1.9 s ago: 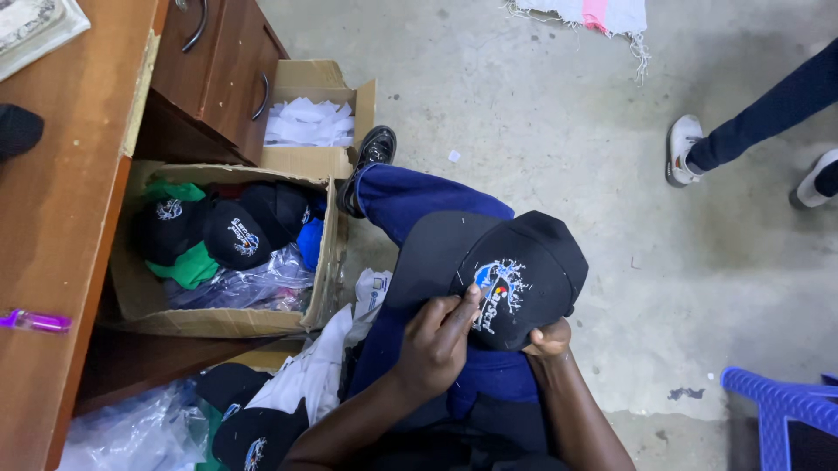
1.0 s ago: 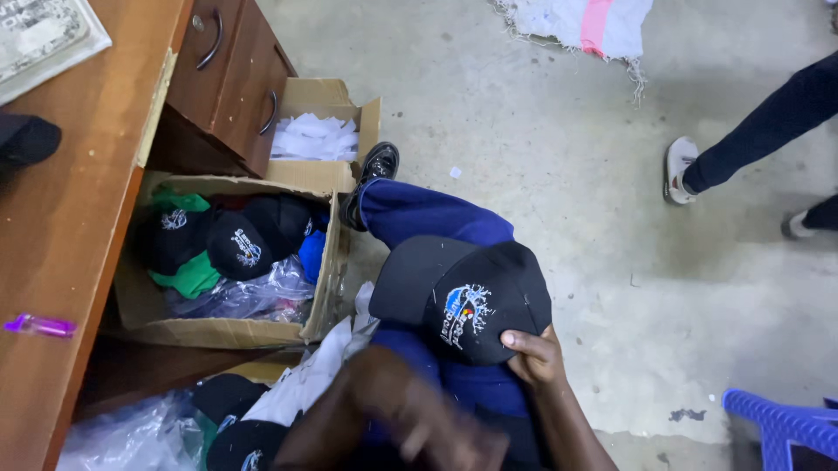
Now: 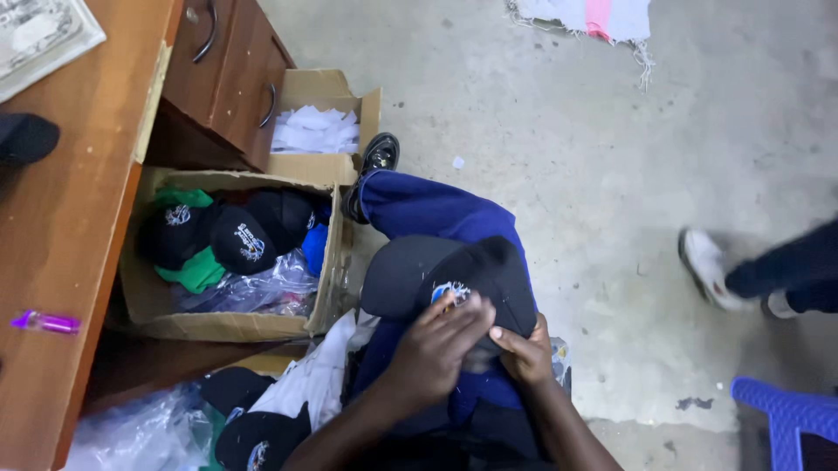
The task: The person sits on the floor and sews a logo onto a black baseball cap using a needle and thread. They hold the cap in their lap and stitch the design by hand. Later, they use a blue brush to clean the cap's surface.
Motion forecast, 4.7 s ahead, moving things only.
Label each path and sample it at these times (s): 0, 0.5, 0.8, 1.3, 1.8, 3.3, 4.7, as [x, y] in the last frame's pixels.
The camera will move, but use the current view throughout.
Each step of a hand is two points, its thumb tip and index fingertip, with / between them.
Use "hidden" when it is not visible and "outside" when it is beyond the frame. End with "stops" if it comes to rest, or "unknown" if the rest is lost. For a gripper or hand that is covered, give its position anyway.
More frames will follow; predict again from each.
black baseball cap with embroidered logo: [456, 288] [460, 287] [462, 279] [429, 292] [485, 286] [463, 290] [495, 273]
blue brush with white bristles: hidden outside outside outside outside [440, 317] [442, 318]
left hand: [463, 354]/[483, 335] [438, 340]/[452, 308] [452, 338]/[441, 293] [520, 398]/[526, 357] [780, 387]/[823, 344] [425, 348]/[416, 327] [446, 355]/[436, 321]
right hand: [494, 341]/[491, 314] [502, 329]/[500, 306] [505, 327]/[502, 308] [475, 345]/[484, 321] [483, 348]/[493, 328] [498, 345]/[506, 325] [537, 328]/[559, 302]

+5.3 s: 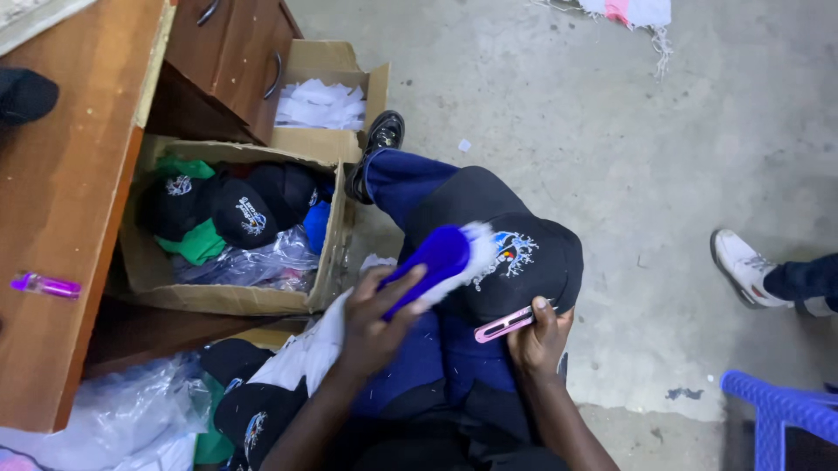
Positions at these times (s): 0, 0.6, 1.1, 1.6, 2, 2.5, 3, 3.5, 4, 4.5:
black baseball cap with embroidered logo: [503, 249] [479, 264] [475, 259] [478, 252] [470, 249] [478, 248] [475, 275] [474, 277] stops
blue brush with white bristles: [437, 268] [416, 254] [420, 346] [440, 380] [452, 361] stops
pink thread snips: [509, 323] [491, 341] [497, 334] [503, 328] [482, 312] [451, 290] [469, 304] [473, 304] [472, 306] [467, 304]
left hand: [418, 314]/[416, 276] [403, 295]/[401, 260] [396, 363]/[411, 341] [451, 366]/[459, 364] [506, 350]/[517, 317] [467, 307]/[488, 287] [473, 320]/[480, 279] [476, 325]/[480, 295] [475, 322]/[482, 291] [465, 320]/[469, 293]
right hand: [537, 303]/[564, 278] [508, 318]/[520, 294] [513, 311]/[525, 288] [517, 302]/[528, 271] [510, 300]/[517, 288] [542, 289]/[531, 280] [521, 307]/[521, 279] [516, 311]/[514, 277] [508, 310]/[508, 277] [508, 312]/[509, 275]

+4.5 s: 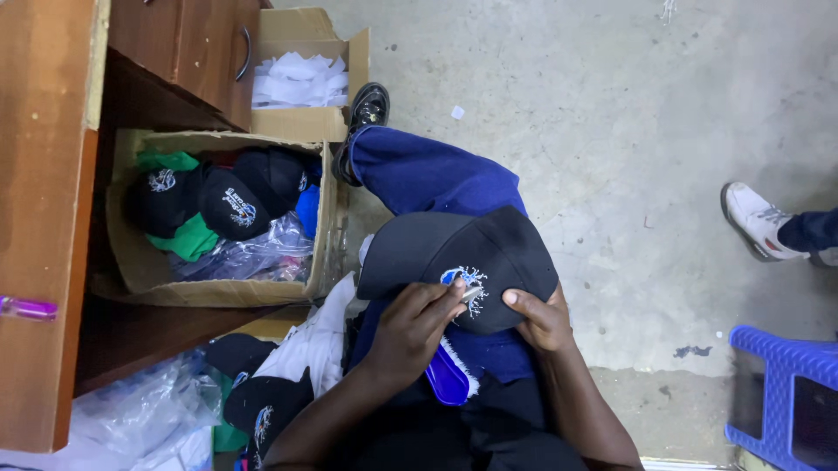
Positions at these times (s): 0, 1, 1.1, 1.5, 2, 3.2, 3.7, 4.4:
left hand: [462, 314]/[463, 289] [467, 303]/[474, 276] [465, 308]/[476, 282] [465, 303]/[474, 280] [468, 303]/[474, 278] [472, 319]/[474, 292] stops

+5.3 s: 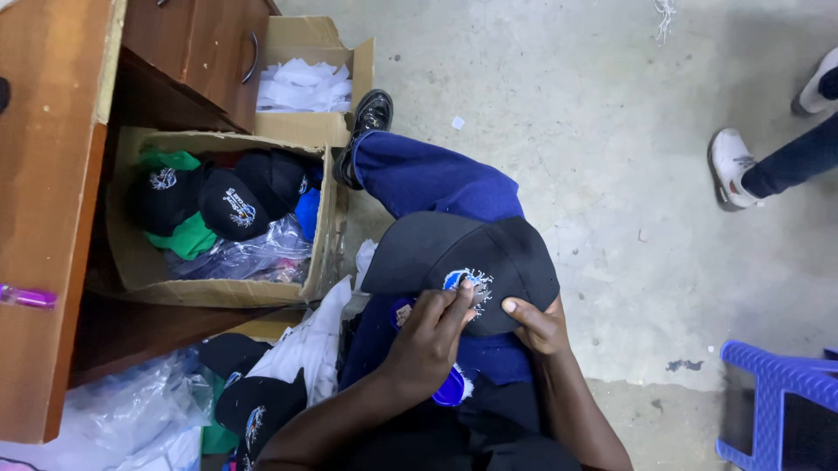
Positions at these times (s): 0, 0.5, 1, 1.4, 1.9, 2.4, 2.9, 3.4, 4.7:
pink thread snips: [467, 300] [466, 299] [468, 299] [468, 300] [470, 296] [462, 309] [459, 317] [457, 308] [453, 308]
left hand: [469, 319]/[471, 290] [463, 318]/[463, 289] [463, 316]/[468, 292] [464, 318]/[472, 291] [469, 315]/[477, 291] [460, 329]/[464, 299] [459, 333]/[468, 306] [467, 332]/[462, 303] [457, 325]/[456, 300]

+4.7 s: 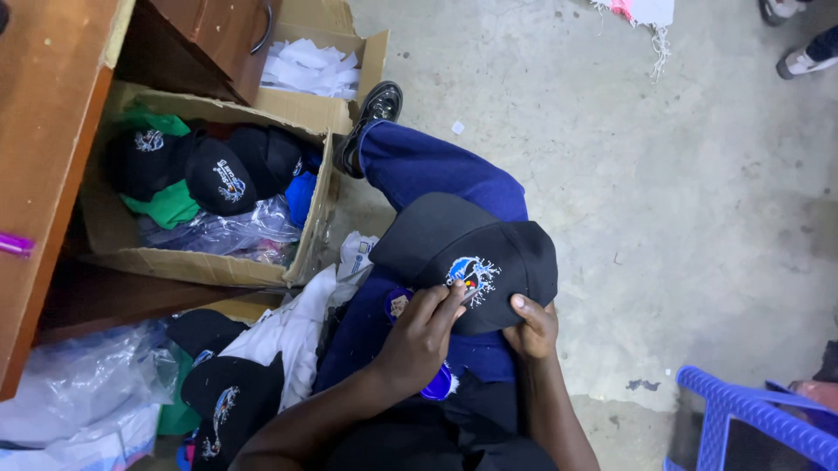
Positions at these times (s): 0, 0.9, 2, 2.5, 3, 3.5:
pink thread snips: [460, 298] [464, 303] [463, 301] [460, 291] [448, 282] [447, 282]
left hand: [461, 315]/[465, 290] [463, 332]/[469, 297] [463, 321]/[470, 295] [457, 313]/[460, 279] [452, 302]/[453, 274] [451, 301]/[453, 275]
right hand: [516, 305]/[515, 263] [520, 305]/[523, 261] [517, 308]/[520, 265] [519, 314]/[523, 270] [526, 316]/[542, 265] [532, 311]/[543, 266]

